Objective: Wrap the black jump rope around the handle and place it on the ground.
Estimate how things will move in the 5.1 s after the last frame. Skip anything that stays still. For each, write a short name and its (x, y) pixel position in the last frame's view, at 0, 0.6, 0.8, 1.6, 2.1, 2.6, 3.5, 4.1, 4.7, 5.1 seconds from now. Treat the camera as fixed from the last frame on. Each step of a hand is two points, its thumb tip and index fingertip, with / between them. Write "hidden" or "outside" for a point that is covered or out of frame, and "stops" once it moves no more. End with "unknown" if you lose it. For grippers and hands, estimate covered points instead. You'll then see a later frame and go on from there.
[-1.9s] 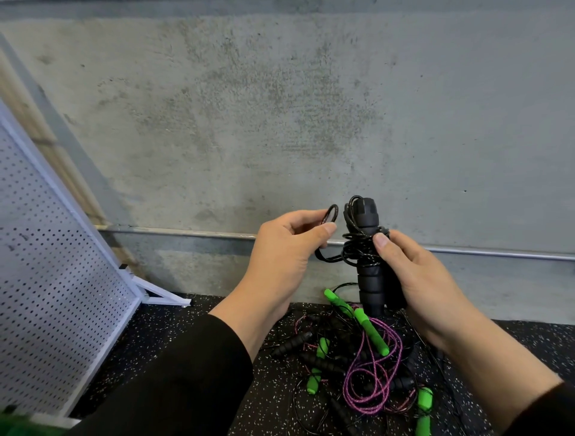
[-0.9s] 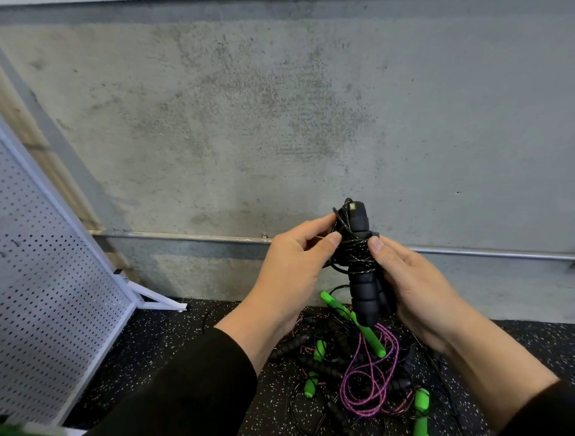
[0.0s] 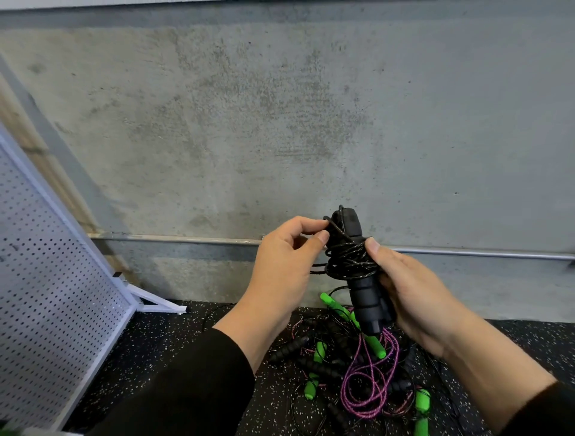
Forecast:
black jump rope with foam handles: (358, 267) (362, 264) (360, 268) (351, 268) (350, 270) (350, 269) (351, 269) (346, 268) stops
left hand: (325, 234)/(332, 227) (323, 231)/(332, 225) (325, 234)/(329, 225) (319, 231)/(318, 232) (318, 237)/(326, 238) (311, 242)/(326, 234) (318, 243)/(328, 238) (324, 226)/(319, 240) (313, 236)/(317, 232) (312, 237)/(304, 228)
right hand: (365, 243)/(334, 251) (372, 239)/(340, 252) (365, 242)/(339, 263) (342, 260)/(347, 250) (343, 262)/(348, 246) (340, 263)/(348, 242) (341, 265)/(349, 243) (335, 260)/(347, 245) stops

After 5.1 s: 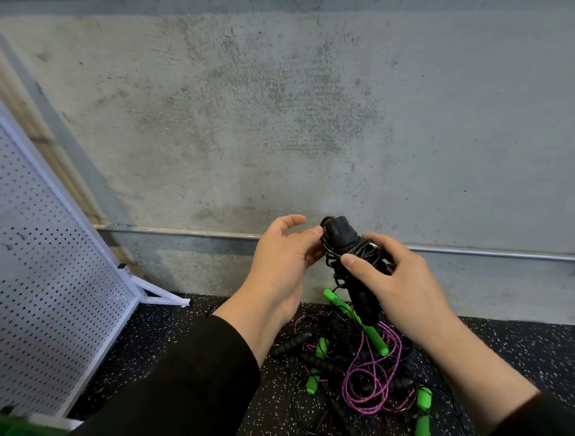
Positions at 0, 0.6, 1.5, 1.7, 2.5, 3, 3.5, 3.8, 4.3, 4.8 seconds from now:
black jump rope with foam handles: (353, 263) (355, 263) (359, 262) (359, 265) (359, 271) (344, 270) (339, 266) (351, 258) stops
left hand: (320, 232)/(313, 222) (324, 237)/(322, 237) (320, 220)/(329, 206) (324, 222)/(335, 212) (325, 232)/(343, 230) (328, 221)/(325, 228) (313, 229)/(321, 246) (327, 238)/(329, 251) (310, 229)/(320, 244) (308, 245)/(330, 254)
right hand: (343, 257)/(353, 242) (343, 258)/(358, 235) (362, 245)/(347, 246) (367, 245)/(343, 252) (365, 244)/(339, 261) (341, 253)/(335, 258) (317, 275)/(336, 256) (334, 257)/(347, 247) (323, 278)/(369, 225) (329, 273)/(365, 229)

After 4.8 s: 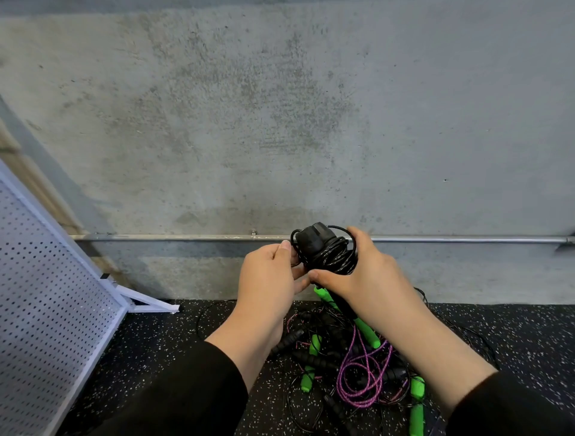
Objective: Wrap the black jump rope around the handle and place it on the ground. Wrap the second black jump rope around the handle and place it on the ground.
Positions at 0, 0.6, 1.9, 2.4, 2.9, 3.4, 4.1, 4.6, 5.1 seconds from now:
black jump rope with foam handles: (331, 256) (336, 253) (170, 380) (148, 417) (151, 427) hidden hidden hidden hidden
black jump rope with foam handles: (284, 342) (284, 342) (284, 342) (284, 342) (284, 342) (284, 342) (281, 344) (273, 320) (311, 250)
left hand: (286, 243)/(309, 251) (283, 246)/(297, 253) (180, 337)/(178, 334) (147, 419)/(147, 391) (158, 368)/(163, 364) (295, 293)/(291, 296) (274, 342)/(272, 343) (263, 305)/(262, 292) (300, 261)/(294, 268)
right hand: (308, 271)/(344, 223) (312, 259)/(349, 225) (190, 368)/(201, 364) (158, 424)/(172, 420) (217, 383)/(218, 386) (329, 347)/(333, 346) (288, 357)/(281, 357) (278, 330)/(279, 332) (319, 248)/(323, 271)

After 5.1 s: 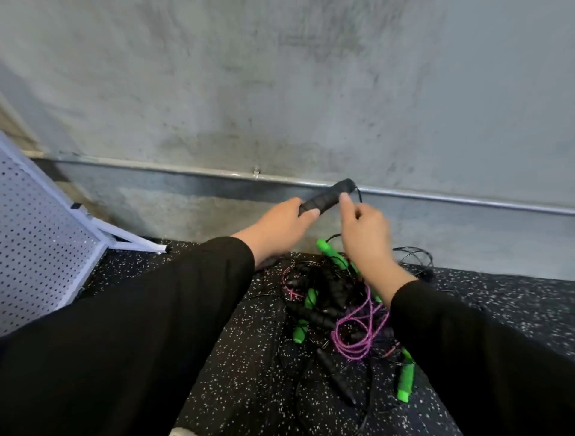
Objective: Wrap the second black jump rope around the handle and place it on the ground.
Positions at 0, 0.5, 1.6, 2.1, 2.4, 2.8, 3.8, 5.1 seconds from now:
black jump rope with foam handles: (327, 198) (481, 206) (461, 223) (473, 196) (497, 199) (487, 246) (429, 234) (370, 250)
left hand: (317, 210)/(307, 218) (371, 235)/(362, 201) (376, 239)/(378, 224) (382, 297)/(370, 272) (386, 231)/(372, 239) (355, 146)/(338, 179) (174, 11)/(220, 57) (254, 93)/(276, 88)
right hand: (342, 196)/(343, 224) (475, 225)/(480, 205) (453, 213)/(462, 195) (488, 171)/(504, 157) (499, 172)/(520, 161) (447, 237)/(475, 224) (396, 229)/(411, 216) (335, 265)/(329, 218)

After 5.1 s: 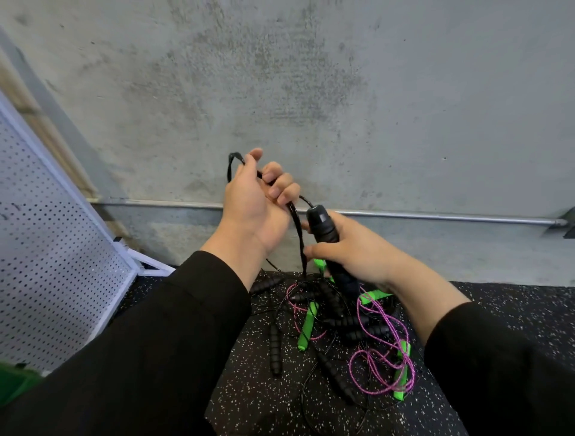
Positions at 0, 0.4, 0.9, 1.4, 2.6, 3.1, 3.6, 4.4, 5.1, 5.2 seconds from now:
black jump rope with foam handles: (332, 247) (341, 227) (372, 197) (357, 232) (347, 212) (334, 246) (350, 213) (329, 244) (322, 237) (320, 238)
left hand: (252, 158)/(262, 156) (259, 157)/(288, 173) (341, 234)/(348, 237) (292, 184)/(304, 196) (327, 246)/(322, 257) (274, 171)/(286, 185) (328, 286)/(328, 262) (304, 218)/(307, 220) (310, 193)/(321, 206) (310, 191)/(323, 206)
right hand: (304, 253)/(301, 225) (315, 220)/(322, 204) (348, 180)/(360, 169) (326, 223)/(335, 211) (326, 196)/(333, 181) (305, 244)/(309, 229) (326, 194)/(328, 179) (326, 222)/(329, 221) (312, 235)/(311, 223) (308, 234)/(304, 231)

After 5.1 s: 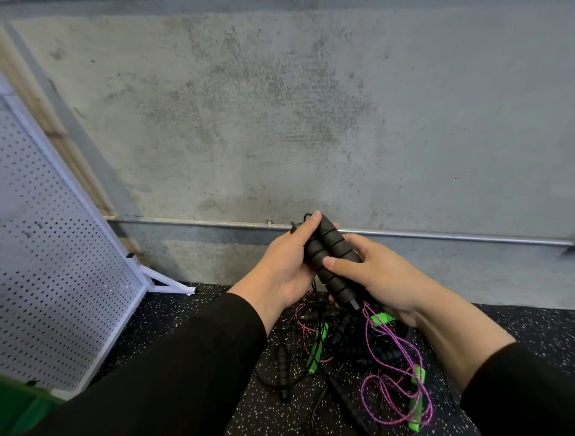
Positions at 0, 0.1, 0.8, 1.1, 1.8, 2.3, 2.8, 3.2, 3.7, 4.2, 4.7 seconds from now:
black jump rope with foam handles: (334, 261) (332, 261) (352, 243) (374, 223) (348, 224) (339, 240) (349, 233) (353, 222) (329, 236) (361, 255) (361, 250)
left hand: (322, 216)/(332, 228) (323, 214)/(335, 228) (288, 188)/(317, 210) (328, 199)/(342, 212) (333, 213)/(341, 238) (325, 208)/(319, 236) (331, 212)/(323, 235) (327, 210)/(334, 247) (319, 210)/(318, 238) (340, 227)/(336, 247) (339, 223)/(338, 245)
right hand: (325, 259)/(324, 246) (321, 258)/(317, 254) (361, 221)/(315, 240) (382, 206)/(332, 216) (342, 234)/(337, 207) (352, 233)/(346, 232) (349, 256)/(343, 229) (363, 247)/(355, 206) (323, 259)/(335, 211) (375, 215)/(353, 224) (364, 218)/(347, 235)

